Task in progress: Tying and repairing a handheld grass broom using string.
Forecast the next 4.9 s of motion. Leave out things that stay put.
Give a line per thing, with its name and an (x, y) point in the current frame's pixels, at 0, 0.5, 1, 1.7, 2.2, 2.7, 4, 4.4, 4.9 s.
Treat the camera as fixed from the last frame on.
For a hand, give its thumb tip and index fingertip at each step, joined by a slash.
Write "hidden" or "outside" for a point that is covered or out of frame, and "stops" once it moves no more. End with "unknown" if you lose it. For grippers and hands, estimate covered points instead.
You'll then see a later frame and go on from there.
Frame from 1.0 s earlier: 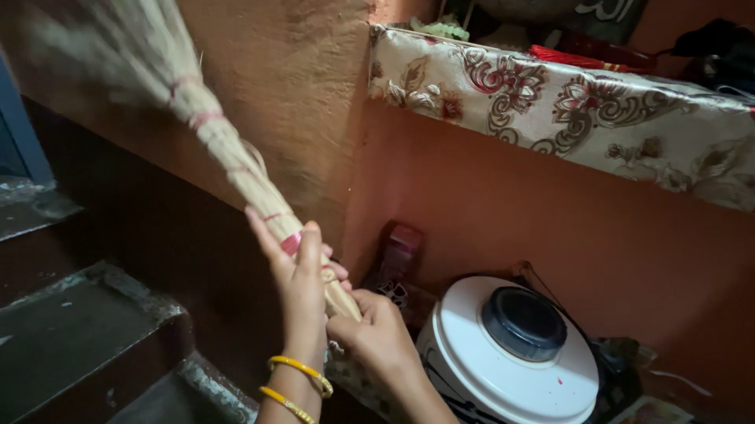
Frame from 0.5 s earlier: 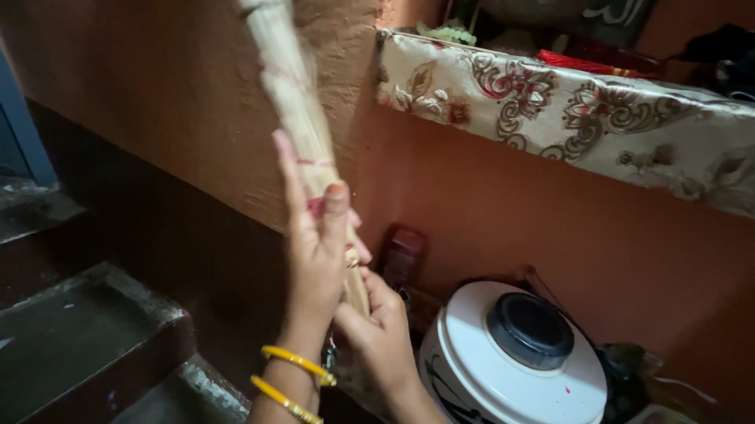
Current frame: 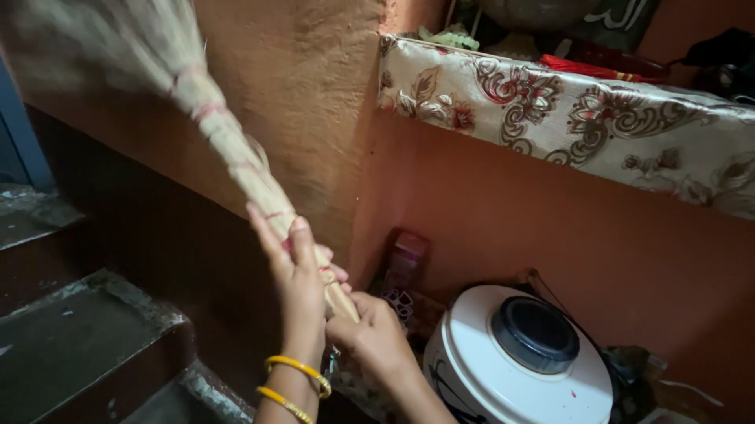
grass broom with red string: (222, 132) (212, 114) (274, 117) (225, 127) (281, 147) (230, 188) (225, 148) (298, 130) (237, 291)
left hand: (299, 222)/(253, 210) (297, 215)/(234, 188) (340, 233)/(285, 203) (327, 241)/(273, 228) (357, 261)/(307, 243) (318, 271)/(280, 262) (309, 253)/(274, 238) (357, 247)/(313, 220) (295, 320)/(269, 325)
right hand: (330, 326)/(327, 321) (324, 331)/(319, 316) (338, 335)/(335, 322) (355, 356)/(352, 337) (361, 367)/(354, 350) (351, 385)/(352, 362) (344, 367)/(342, 342) (350, 361)/(345, 345) (338, 422)/(342, 404)

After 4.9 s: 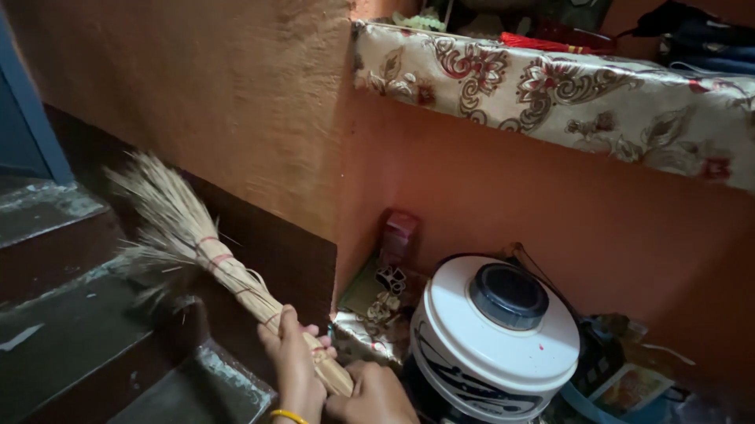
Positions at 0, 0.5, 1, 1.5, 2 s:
grass broom with red string: (234, 277) (275, 107) (291, 171) (312, 272) (320, 340)
left hand: (291, 303)/(267, 309) (352, 216)/(299, 197) (370, 253)/(331, 242) (404, 366)/(365, 349) outside
right hand: (335, 400)/(340, 383) (349, 335)/(350, 321) (376, 373)/(378, 361) outside outside

